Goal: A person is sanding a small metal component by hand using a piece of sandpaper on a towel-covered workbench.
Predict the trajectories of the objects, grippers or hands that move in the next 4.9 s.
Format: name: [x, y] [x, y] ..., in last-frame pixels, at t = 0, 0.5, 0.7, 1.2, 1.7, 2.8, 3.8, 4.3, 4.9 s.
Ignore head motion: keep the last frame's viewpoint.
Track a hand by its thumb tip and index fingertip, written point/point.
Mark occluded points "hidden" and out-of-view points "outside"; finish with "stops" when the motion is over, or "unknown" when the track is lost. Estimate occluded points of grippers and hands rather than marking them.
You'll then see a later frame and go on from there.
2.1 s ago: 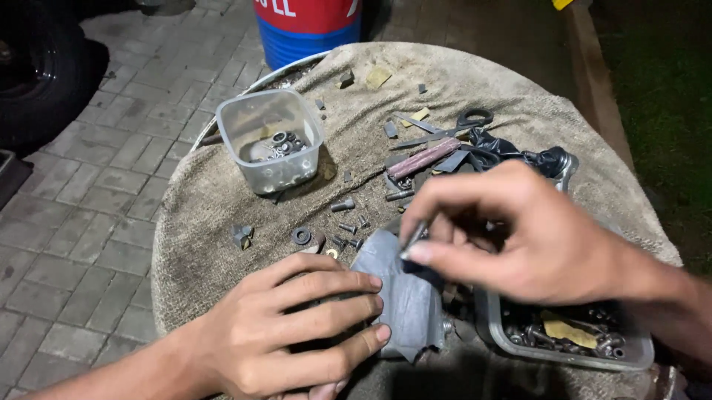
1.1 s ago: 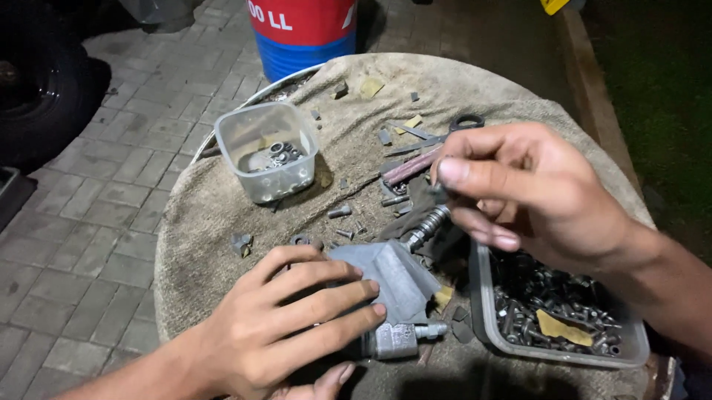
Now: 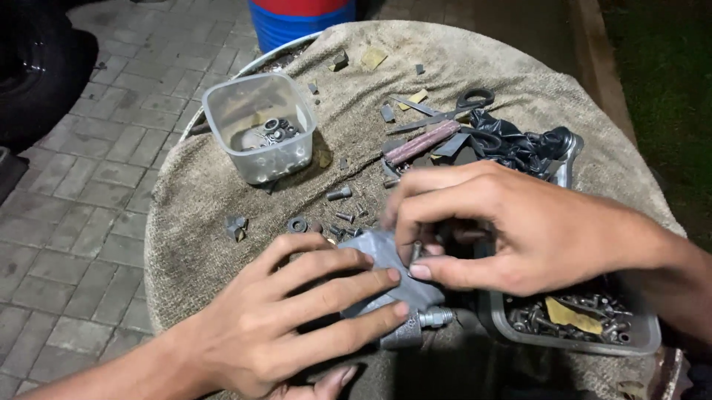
grey sandpaper sheet: [386, 272] [395, 266] [391, 268] [399, 265] [391, 279] [386, 291] [372, 308] [368, 303] [363, 306]
small cylindrical metal component: [416, 253] [427, 235] [434, 244] [437, 217] [410, 234] [403, 243] [403, 276] [403, 274] [401, 291]
left hand: [355, 366]/[401, 315] [348, 359]/[384, 305] [342, 362]/[384, 310] [341, 371]/[389, 320] [351, 396]/[389, 331] [344, 394]/[386, 339] [351, 300]/[328, 292] [349, 307]/[348, 294] [344, 269]/[316, 296]
right hand: [412, 270]/[408, 264] [415, 253]/[430, 252] [424, 269]/[428, 266] [429, 236]/[438, 234] [406, 253]/[408, 227] [401, 257]/[398, 237] [406, 288]/[395, 269] [406, 287]/[395, 265] [401, 306]/[392, 285]

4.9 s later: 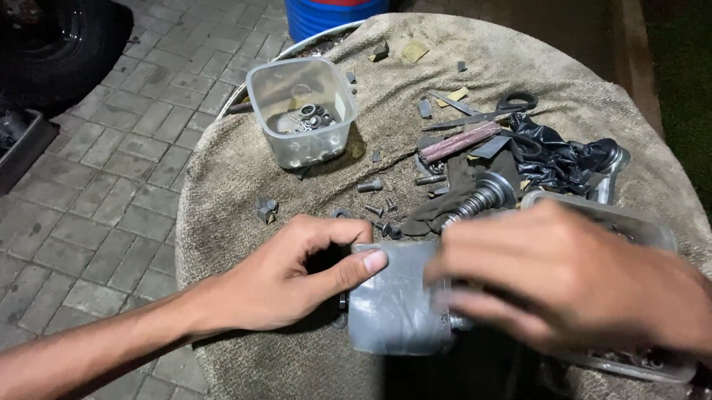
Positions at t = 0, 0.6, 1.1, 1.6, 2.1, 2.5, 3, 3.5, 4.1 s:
grey sandpaper sheet: [398, 300] [426, 304] [423, 300] [418, 307] [419, 299] [426, 303] [427, 303] [430, 300] [424, 298]
small cylindrical metal component: [441, 289] [444, 266] [444, 269] [446, 290] [445, 282] [445, 276] [444, 261] [446, 251] hidden
left hand: [383, 260]/[350, 285] [388, 366]/[418, 313] [378, 364]/[420, 311] [350, 329]/[410, 313] [358, 336]/[419, 318] [362, 338]/[414, 316] [365, 333]/[414, 316] [362, 330]/[415, 316] [366, 340]/[414, 318]
right hand: [441, 304]/[431, 282] [446, 277]/[443, 257] [450, 277]/[442, 271] [453, 283]/[453, 307] [442, 327]/[465, 340] [441, 266]/[447, 276] [442, 269]/[442, 263] [445, 262]/[438, 239] [457, 286]/[483, 324]

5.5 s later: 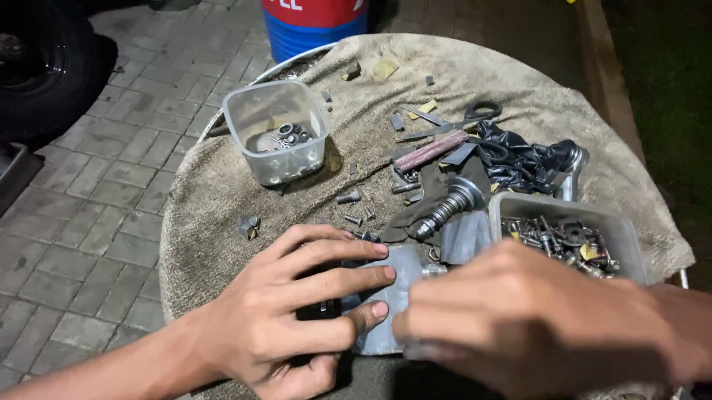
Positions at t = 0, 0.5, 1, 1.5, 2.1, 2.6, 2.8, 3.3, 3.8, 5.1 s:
grey sandpaper sheet: [390, 298] [384, 292] [390, 292] [391, 288] [397, 288] [394, 288] [389, 288] [389, 286] [387, 287] [386, 281]
left hand: [337, 342]/[374, 320] [351, 327]/[366, 319] [343, 319]/[368, 315] [347, 321]/[371, 314] [355, 315]/[369, 312] [350, 317]/[370, 311] [348, 319]/[369, 312] [347, 319]/[370, 312] [348, 319]/[363, 316] [355, 309]/[356, 312]
right hand: [401, 354]/[429, 354] [409, 332]/[430, 337] [414, 275]/[411, 278] [411, 267]/[406, 249] [409, 266]/[407, 269] [409, 276]/[406, 262] [420, 297]/[421, 313] [409, 339]/[402, 339] [410, 330]/[411, 336] [420, 284]/[448, 315]

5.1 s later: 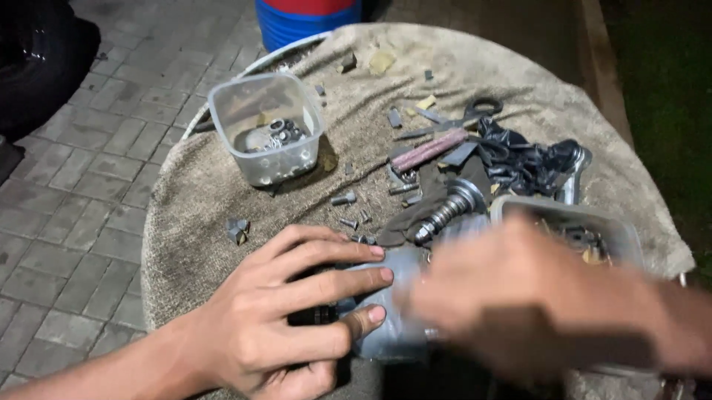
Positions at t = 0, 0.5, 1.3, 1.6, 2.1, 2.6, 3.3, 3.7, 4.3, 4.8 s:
left hand: [353, 335]/[354, 333] [358, 334]/[352, 333] [355, 341]/[359, 334] [348, 344]/[362, 332] [349, 340]/[353, 333] [356, 336]/[354, 334] [352, 330]/[346, 329] [353, 337]/[334, 340] stops
right hand: [422, 302]/[451, 334] [423, 284]/[438, 306] [423, 294]/[439, 322] [427, 335]/[427, 337] [416, 311]/[445, 336] [415, 282]/[429, 293] [404, 283]/[417, 278] [406, 346]/[419, 349] [426, 314]/[420, 343] [412, 344]/[425, 349]

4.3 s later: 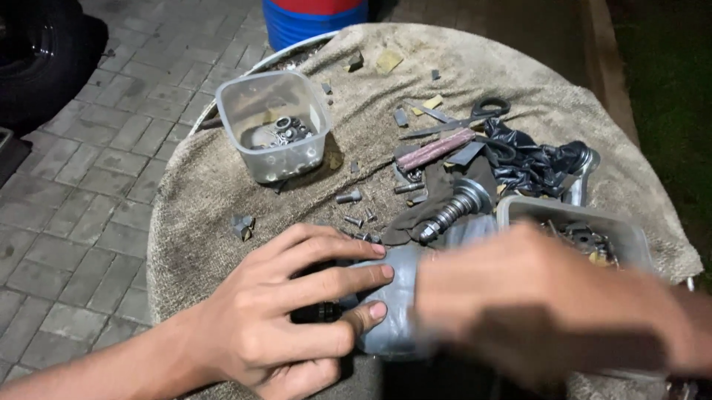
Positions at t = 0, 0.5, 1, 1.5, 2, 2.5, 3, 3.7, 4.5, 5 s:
small cylindrical metal component: hidden hidden hidden hidden hidden hidden hidden [458, 220] [459, 208] [426, 266]
left hand: [359, 328]/[340, 335] [354, 332]/[342, 335] [339, 345]/[357, 332] [353, 330]/[335, 337] [351, 333]/[361, 327] [341, 340]/[389, 320] [341, 345]/[389, 320] [341, 347]/[393, 321] [370, 395]/[411, 313] outside/[394, 323]
right hand: [431, 312]/[425, 341] [417, 342]/[430, 347] [412, 348]/[431, 357] [413, 350]/[455, 353] [412, 342]/[444, 362] [420, 314]/[389, 339] [439, 300]/[453, 335] [460, 205]/[452, 235] [452, 185]/[459, 229] [430, 280]/[422, 256]

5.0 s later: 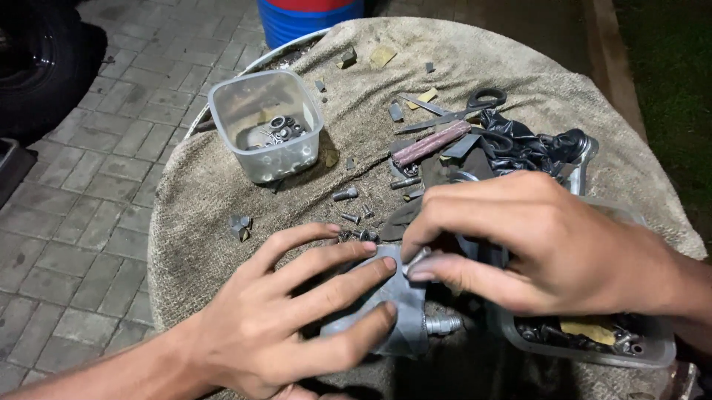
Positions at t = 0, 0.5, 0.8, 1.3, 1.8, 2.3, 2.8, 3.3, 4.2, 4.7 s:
left hand: outside/[387, 316] [358, 342]/[384, 321] [359, 339]/[381, 320] [366, 334]/[382, 320] [359, 347]/[384, 318] outside/[387, 319] [366, 354]/[381, 329] [379, 336]/[380, 334] [369, 350]/[376, 338] [368, 345]/[375, 335]
right hand: [421, 272]/[413, 248] [405, 275]/[413, 252] [409, 267]/[408, 267] [406, 275]/[413, 271] [399, 282]/[413, 271] [405, 267]/[409, 251] [403, 270]/[409, 254] [404, 266]/[415, 259] [414, 275]/[421, 270] [416, 302]/[396, 332]

